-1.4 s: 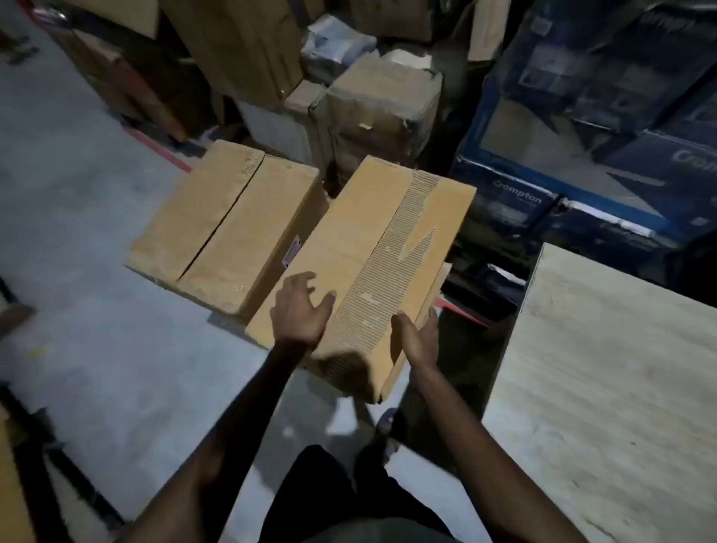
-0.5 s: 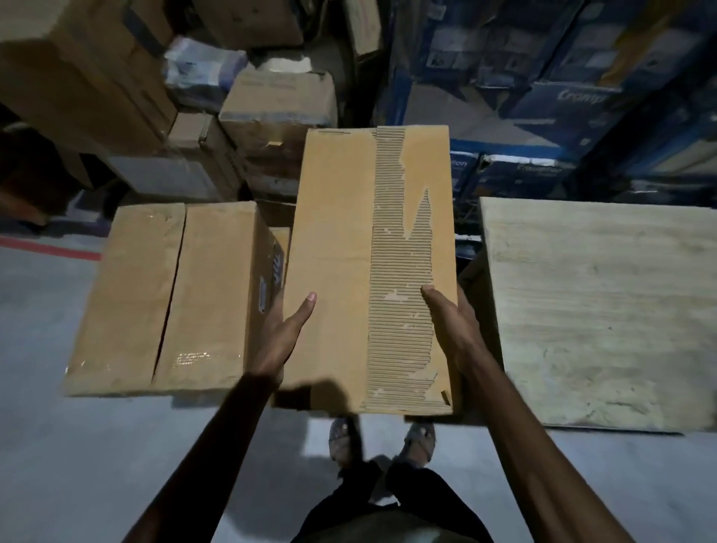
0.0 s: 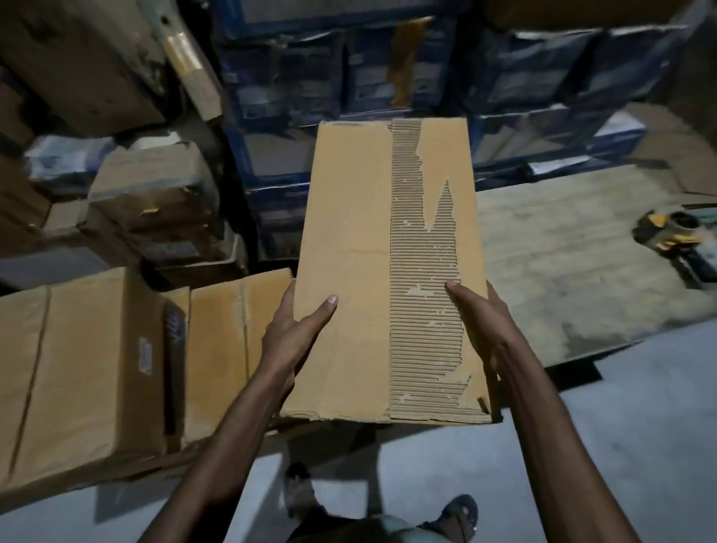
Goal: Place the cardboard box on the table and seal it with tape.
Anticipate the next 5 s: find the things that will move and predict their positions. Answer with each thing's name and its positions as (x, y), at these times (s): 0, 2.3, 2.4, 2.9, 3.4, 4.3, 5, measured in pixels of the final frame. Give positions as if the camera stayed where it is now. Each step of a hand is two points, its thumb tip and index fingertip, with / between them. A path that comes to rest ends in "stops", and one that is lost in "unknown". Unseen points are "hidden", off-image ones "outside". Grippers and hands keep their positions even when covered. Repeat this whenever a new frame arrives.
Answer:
brown cardboard box with torn corrugated strip: (391, 266) (614, 237) stops
yellow and black tape dispenser: (676, 238) (676, 238) (676, 238) (668, 239) outside (589, 176) (575, 188)
left hand: (331, 294)/(308, 276) (682, 238)/(640, 267) (671, 224)/(641, 224) (676, 203)/(642, 184) (668, 194)/(648, 195) (553, 187)/(557, 204) (537, 219)/(543, 211)
right hand: (448, 288)/(453, 276) (679, 176)/(657, 160) (710, 158)/(701, 148) (680, 252)/(683, 252) outside (629, 205)/(634, 174) (637, 198)/(626, 179)

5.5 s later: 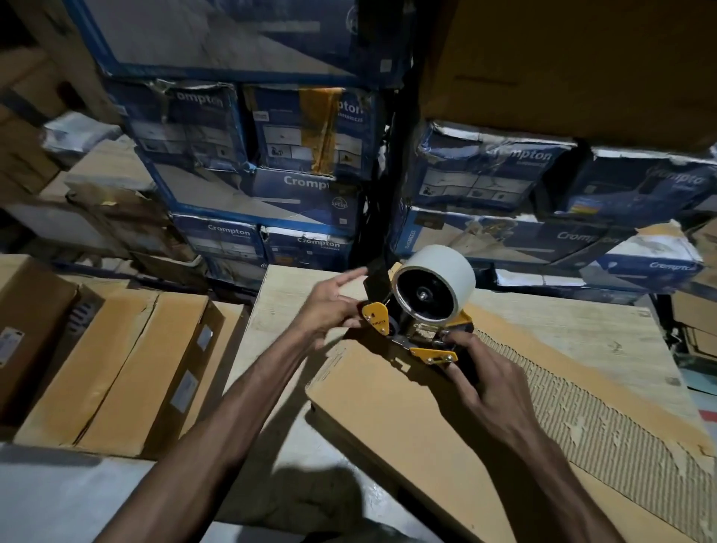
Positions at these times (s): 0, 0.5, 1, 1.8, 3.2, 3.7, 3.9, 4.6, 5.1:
brown cardboard box with torn corrugated strip: (493, 416) (493, 416) (493, 416) (493, 416) (493, 416) (493, 416) (493, 416) (503, 435) (490, 427)
yellow and black tape dispenser: (418, 316) (434, 338) (435, 338) (425, 339) (454, 358) (525, 401) (550, 418) (557, 432) (576, 437)
left hand: (362, 310)/(359, 271) (349, 309)/(335, 271) (348, 305)/(336, 267) (356, 326)/(345, 303) (374, 311)/(365, 343) (374, 309)/(367, 329) (373, 309)/(364, 324) (441, 397)/(427, 347) (417, 364)/(395, 319)
right hand: (447, 366)/(448, 334) (467, 382)/(465, 357) (471, 384)/(465, 357) (461, 380)/(457, 356) (482, 398)/(477, 369) (567, 444)/(553, 415) (616, 473)/(578, 434) (617, 488)/(580, 439) (643, 499)/(623, 459)

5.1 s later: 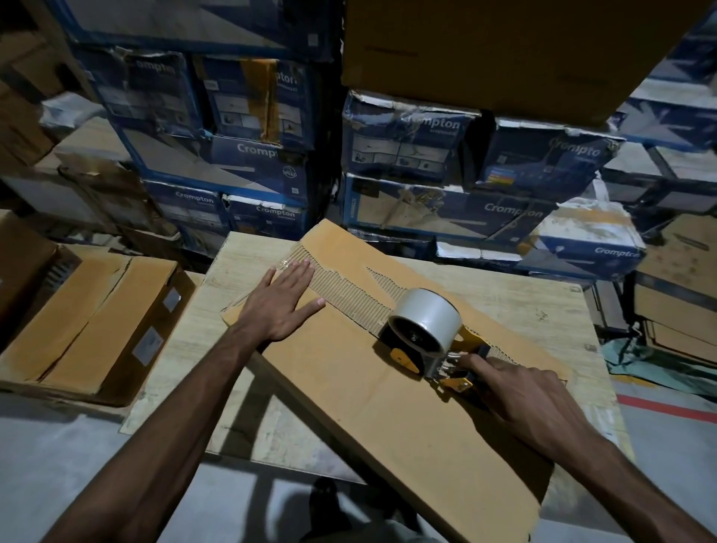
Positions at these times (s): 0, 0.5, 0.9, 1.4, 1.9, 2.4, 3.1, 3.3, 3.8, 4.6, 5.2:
brown cardboard box with torn corrugated strip: (387, 358) (381, 360) (394, 362) (397, 368) (415, 384) (420, 380) (420, 380) (416, 377) (384, 314) stops
yellow and black tape dispenser: (423, 343) (483, 379) (509, 387) (515, 394) (516, 411) (543, 428) (622, 487) (623, 488) (546, 386) (532, 375) (528, 381)
left hand: (320, 296)/(309, 261) (325, 304)/(314, 264) (360, 335)/(358, 287) (353, 315)/(337, 272) (453, 422)/(444, 364) (458, 421)/(454, 371) (516, 484)/(497, 392) outside/(543, 469) (508, 436)/(478, 344) (499, 421)/(454, 334) (497, 417)/(476, 362)
right hand: (473, 393)/(464, 364) (547, 466)/(522, 413) (578, 469)/(556, 420) (572, 463)/(554, 427) (560, 472)/(551, 438) (597, 489)/(584, 458) outside/(682, 531) outside/(677, 527) (590, 452)/(578, 427) (576, 442)/(571, 418) (572, 438)/(564, 422)

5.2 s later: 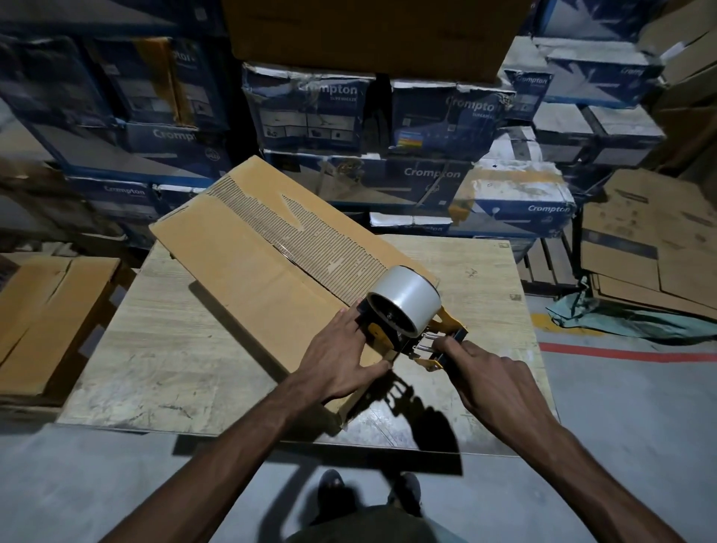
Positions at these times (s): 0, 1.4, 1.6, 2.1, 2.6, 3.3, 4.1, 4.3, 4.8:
brown cardboard box with torn corrugated strip: (291, 278) (292, 266) (291, 266) (283, 273) (257, 276) (243, 275) (204, 275) stops
yellow and black tape dispenser: (407, 318) (416, 360) (409, 367) (472, 378) (458, 375) (456, 372) (264, 379) (218, 414) (224, 420)
left hand: (391, 357)/(378, 312) (370, 371)/(392, 303) (379, 365)/(390, 299) (328, 379)/(365, 317) (309, 378)/(306, 337) (298, 371)/(284, 339) (140, 399)/(167, 391) (129, 426)/(180, 435) (167, 455)/(202, 454)
right hand: (443, 362)/(437, 349) (440, 401)/(435, 378) (420, 407)/(421, 385) (448, 400)/(460, 397) (429, 389)/(434, 395) (435, 378)/(439, 382) (267, 445)/(274, 401) (246, 461)/(240, 422) (256, 462)/(240, 419)

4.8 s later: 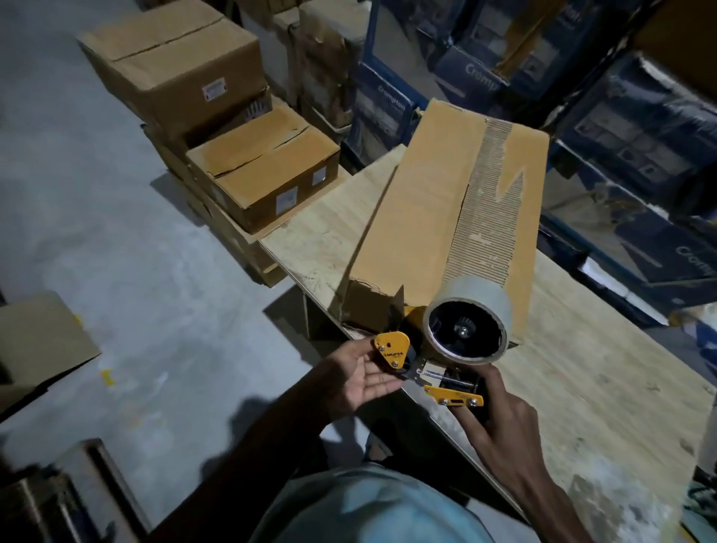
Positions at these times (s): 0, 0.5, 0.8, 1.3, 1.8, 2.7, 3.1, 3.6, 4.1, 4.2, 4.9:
yellow and black tape dispenser: (445, 350) (491, 324) (505, 323) (463, 321) (478, 293) (450, 294) (450, 295) (452, 296) (448, 295) (448, 294) (493, 311)
left hand: (381, 338)/(393, 356) (394, 321)/(414, 338) (414, 334)/(422, 338) (389, 319)/(394, 314) (352, 268)/(349, 265) (345, 273)/(341, 270) (334, 290)/(327, 281) (367, 302)/(336, 263) (376, 310)/(396, 283) (375, 310)/(393, 284) (373, 305)/(400, 280)
right hand: (452, 403)/(461, 361) (476, 375)/(498, 345) (486, 382)/(513, 349) (496, 360)/(488, 331) (512, 341)/(510, 317) (488, 336)/(484, 312) (488, 340)/(486, 318) (487, 338)/(488, 316) (489, 335)/(485, 315) (491, 336)/(488, 317) (542, 357)/(540, 339)

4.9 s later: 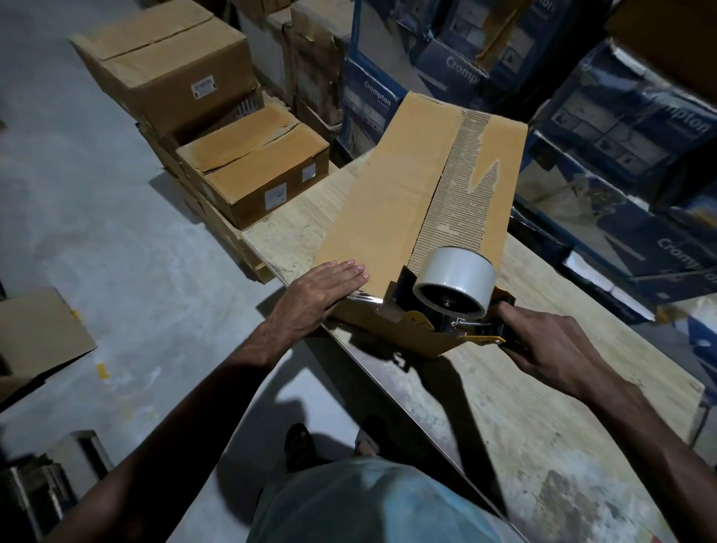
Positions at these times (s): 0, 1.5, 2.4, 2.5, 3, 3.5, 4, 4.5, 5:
yellow and black tape dispenser: (451, 299) (550, 332) (528, 362) (520, 363) (514, 398) (526, 392) (512, 381) stops
left hand: (339, 295)/(363, 269) (411, 324)/(442, 299) (441, 324)/(451, 306) (444, 321)/(450, 305) (450, 316)/(458, 301) (441, 337)/(461, 301) (284, 260)/(339, 244) (326, 285)/(337, 259) (323, 279)/(335, 256)
right hand: (499, 344)/(495, 326) (601, 387)/(599, 364) (540, 391)/(534, 378) (531, 397)/(531, 382) (520, 442)/(517, 406) (487, 394)/(502, 397) (507, 352)/(532, 310) (468, 334)/(475, 304) (472, 330)/(476, 309)

